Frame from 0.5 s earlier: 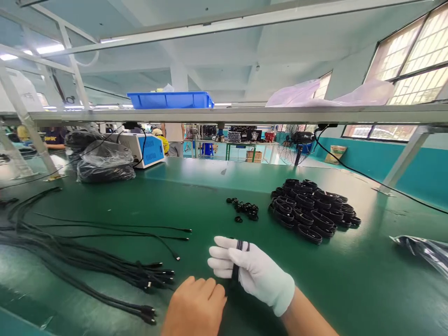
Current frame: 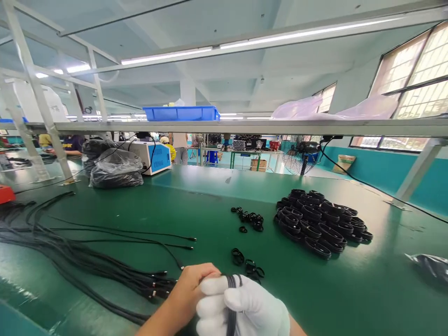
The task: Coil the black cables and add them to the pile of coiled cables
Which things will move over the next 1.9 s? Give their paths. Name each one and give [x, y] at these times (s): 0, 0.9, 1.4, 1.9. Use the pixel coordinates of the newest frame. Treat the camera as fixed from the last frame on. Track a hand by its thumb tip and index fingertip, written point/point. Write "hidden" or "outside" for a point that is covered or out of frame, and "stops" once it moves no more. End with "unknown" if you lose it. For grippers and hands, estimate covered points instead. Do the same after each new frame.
black cable: [232, 301] [221, 318] [224, 306] [202, 311]
left hand: [214, 278]/[216, 291] [211, 299]/[209, 294] unknown
right hand: [235, 300]/[220, 295] [212, 321]/[196, 315] [236, 318]/[211, 320] [208, 322]/[199, 320]

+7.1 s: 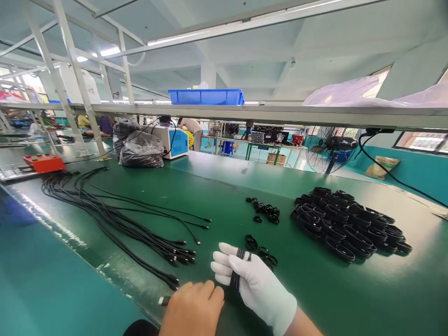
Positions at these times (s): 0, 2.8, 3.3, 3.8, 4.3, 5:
black cable: [237, 269] hidden [248, 306] [236, 290] [233, 280] [232, 281]

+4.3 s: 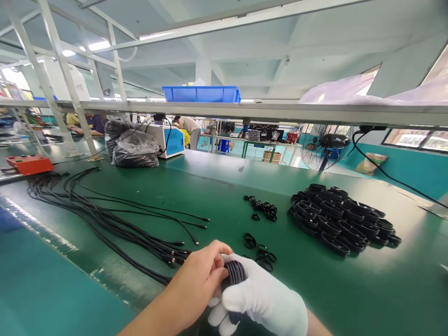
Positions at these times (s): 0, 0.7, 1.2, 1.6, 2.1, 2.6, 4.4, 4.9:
black cable: [234, 282] [232, 282] [228, 284] [233, 285] [237, 273] [231, 279] [242, 254] [234, 268]
left hand: [223, 267]/[233, 261] [220, 271]/[231, 271] [214, 270]/[231, 273] [222, 262]/[234, 262] [234, 298]/[232, 305] [219, 271]/[227, 273] unknown
right hand: [222, 307]/[210, 284] [221, 308]/[219, 300] [215, 323]/[214, 314] [220, 294]/[213, 292] [226, 272]/[233, 282] [220, 307]/[216, 297] [237, 267]/[239, 253] [224, 296]/[224, 247]

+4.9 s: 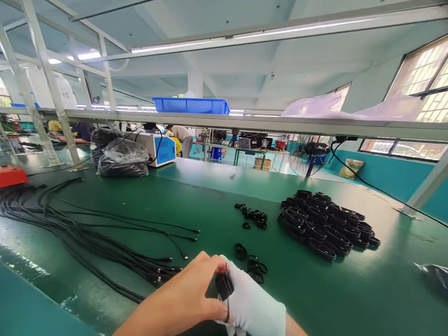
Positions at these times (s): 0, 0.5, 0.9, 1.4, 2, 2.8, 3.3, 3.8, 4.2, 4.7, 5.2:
black cable: [224, 285] [232, 259] [233, 278] [240, 277] [228, 281] [225, 279] [225, 268] [224, 269] [221, 272] [218, 280] [228, 271]
right hand: [214, 317]/[216, 261] [219, 291]/[217, 263] [236, 309]/[228, 276] [239, 305]/[228, 272] [235, 266]/[211, 274] [223, 272]/[214, 266] [219, 290]/[213, 268] [219, 293]/[212, 270] [216, 296]/[211, 275] [213, 311]/[202, 278] [237, 272]/[215, 261]

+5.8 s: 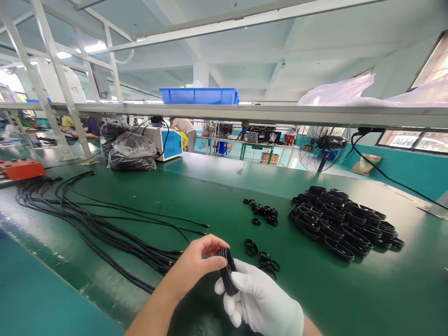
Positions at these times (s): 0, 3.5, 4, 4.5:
black cable: [137, 211] [137, 211] [146, 224] [159, 230]
left hand: [228, 262]/[229, 250] [248, 260]/[254, 256] [172, 225]/[171, 222] [200, 245]/[203, 246]
right hand: [235, 271]/[223, 276] [288, 211]/[285, 205] unknown

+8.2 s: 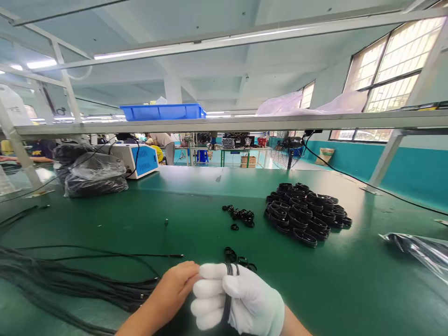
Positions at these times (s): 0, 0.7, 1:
black cable: [228, 291] [220, 300] [217, 321]
right hand: [236, 289]/[227, 282] [209, 298]/[199, 298] [212, 323]/[190, 322]

